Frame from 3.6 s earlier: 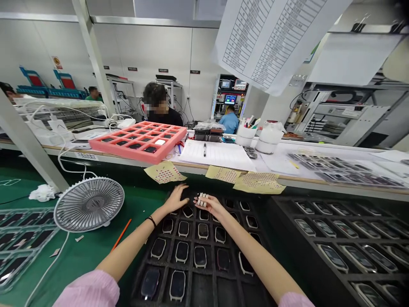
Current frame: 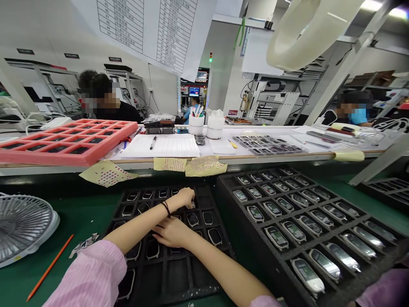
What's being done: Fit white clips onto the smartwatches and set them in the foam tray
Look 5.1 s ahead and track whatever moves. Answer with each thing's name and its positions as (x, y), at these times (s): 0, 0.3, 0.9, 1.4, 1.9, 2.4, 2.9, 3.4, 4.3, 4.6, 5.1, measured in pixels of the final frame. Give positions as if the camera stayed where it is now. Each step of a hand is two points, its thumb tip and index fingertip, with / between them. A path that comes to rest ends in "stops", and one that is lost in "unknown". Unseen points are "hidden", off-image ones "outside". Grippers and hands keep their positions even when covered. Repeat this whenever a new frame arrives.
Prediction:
stack of smartwatches: (192, 201) (191, 202) (137, 234) (119, 246) (122, 243) (121, 243) (118, 244) (116, 247) (117, 244) (116, 245) (109, 256)
small white clip: hidden hidden hidden hidden hidden (74, 261) (107, 245) (103, 245) hidden hidden hidden
small white clip: hidden hidden hidden hidden hidden hidden hidden hidden hidden (72, 263) (94, 271)
left hand: (190, 207)/(193, 202) (189, 206)/(193, 197) (131, 246)/(142, 218) (61, 279)/(62, 275) (66, 279)/(70, 281) (72, 267)/(81, 258) (101, 249)/(107, 248) (100, 251)/(104, 246) (74, 272)/(73, 271) (75, 267)/(82, 257) (91, 276)/(98, 273)
right hand: (153, 237)/(154, 231) (166, 231)/(168, 227) (127, 242)/(129, 227) (119, 236)/(115, 234) (123, 233)/(115, 236) (124, 234)/(115, 232) (117, 238)/(114, 224) (115, 242)/(109, 228) (117, 235)/(111, 223) (116, 236)/(107, 229) (110, 243)/(93, 256)

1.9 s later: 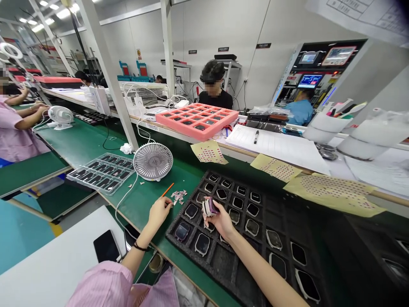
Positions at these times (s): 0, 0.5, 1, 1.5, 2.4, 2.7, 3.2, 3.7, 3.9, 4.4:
stack of smartwatches: (210, 207) (209, 207) (211, 207) (212, 209) (213, 207) (212, 207) (210, 213) (207, 217) (206, 218) (202, 220)
small white clip: hidden (179, 197) (202, 201) (203, 201) hidden hidden hidden hidden hidden hidden
small white clip: hidden hidden hidden hidden hidden (177, 197) (201, 216) (201, 224) (200, 222) hidden
left hand: (171, 204)/(172, 206) (178, 200)/(182, 197) (200, 202)/(200, 203) (203, 204)/(202, 201) (175, 203)/(175, 202) (178, 200)/(182, 198) (200, 217)/(203, 219) (200, 226)/(203, 225) (201, 225)/(200, 217) (187, 202)/(188, 200)
right hand: (213, 201)/(205, 198) (213, 201)/(206, 195) (214, 203)/(209, 190) (214, 206)/(208, 191) (217, 201)/(210, 188) (215, 201)/(206, 190) (212, 203)/(200, 205) (207, 209)/(199, 217) (205, 210)/(197, 220) (204, 211)/(192, 204)

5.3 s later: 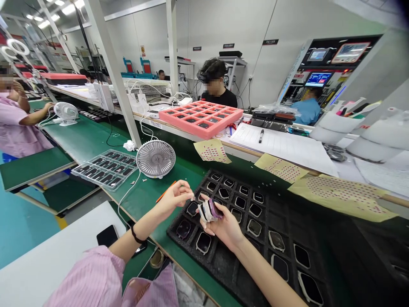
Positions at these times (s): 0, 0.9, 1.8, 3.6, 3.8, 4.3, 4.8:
stack of smartwatches: (208, 211) (215, 208) (218, 206) (225, 204) (226, 204) (229, 202) (251, 202)
small white clip: (193, 198) (207, 201) hidden hidden hidden hidden hidden
left hand: (194, 194)/(189, 190) (207, 200)/(200, 200) (216, 224)/(217, 199) (219, 200)/(222, 195) (222, 201)/(224, 195) (220, 207)/(227, 197) (240, 207)/(257, 200)
right hand: (214, 201)/(201, 193) (218, 202)/(212, 187) (219, 203)/(221, 188) (227, 203)/(229, 189) (227, 203)/(231, 189) (230, 201)/(237, 187) (242, 203)/(255, 188)

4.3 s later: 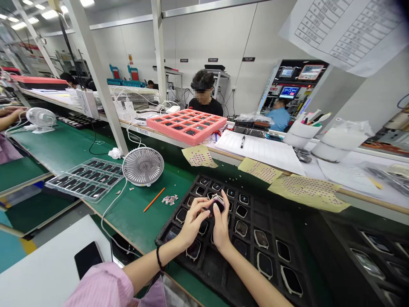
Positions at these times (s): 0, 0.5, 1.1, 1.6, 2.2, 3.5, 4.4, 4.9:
stack of smartwatches: (217, 205) (237, 203) (236, 210) (245, 205) (245, 206) (247, 205) (248, 205) (258, 202)
left hand: (208, 211)/(214, 201) (227, 210)/(243, 202) (238, 217)/(246, 203) (225, 186)/(224, 186) (209, 179)/(215, 174) (201, 179)/(209, 177) (208, 182)/(219, 184) (224, 185)/(234, 185)
right hand: (218, 204)/(223, 190) (229, 205)/(240, 190) (236, 210)/(233, 205) (242, 200)/(241, 197) (242, 200)/(243, 198) (244, 201)/(244, 198) (246, 200)/(246, 198) (255, 197)/(257, 196)

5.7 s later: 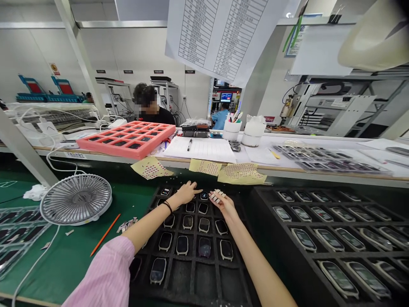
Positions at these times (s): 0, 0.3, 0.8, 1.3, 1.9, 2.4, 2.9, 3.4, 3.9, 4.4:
stack of smartwatches: (217, 197) (217, 197) (222, 196) (229, 193) (231, 196) (222, 203) (230, 201) hidden hidden hidden
stack of smartwatches: hidden hidden hidden hidden hidden hidden hidden hidden (207, 206) (200, 199)
left hand: (194, 193)/(202, 190) (195, 196)/(205, 195) (198, 194)/(207, 192) (203, 190)/(211, 187) (225, 202)/(230, 186) (222, 210)/(227, 198) (234, 210)/(233, 198) (237, 216)/(241, 208) (203, 210)/(211, 205) (200, 204)/(205, 198)
right hand: (213, 193)/(216, 191) (214, 192)/(217, 191) (218, 191)/(221, 190) (226, 189)/(229, 188) (226, 193)/(229, 192) (234, 187)/(230, 191) (237, 190)/(236, 187) (235, 192)/(232, 191) (232, 195)/(227, 196) (232, 194)/(231, 188)

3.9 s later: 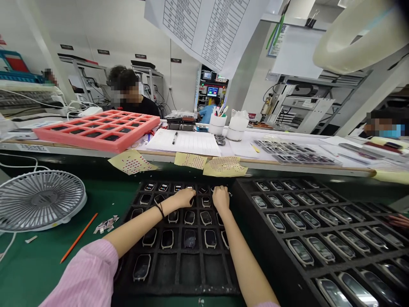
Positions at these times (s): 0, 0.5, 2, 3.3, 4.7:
stack of smartwatches: (192, 200) (185, 193) (156, 194) (145, 197) (138, 240)
left hand: (188, 204)/(196, 199) (185, 198)/(190, 193) (155, 202)/(158, 193) (141, 207)/(150, 198) (137, 239)/(148, 227)
right hand: (216, 188)/(212, 189) (216, 187)/(215, 181) (214, 188)/(212, 183) (206, 187)/(201, 183) (157, 248)/(141, 242)

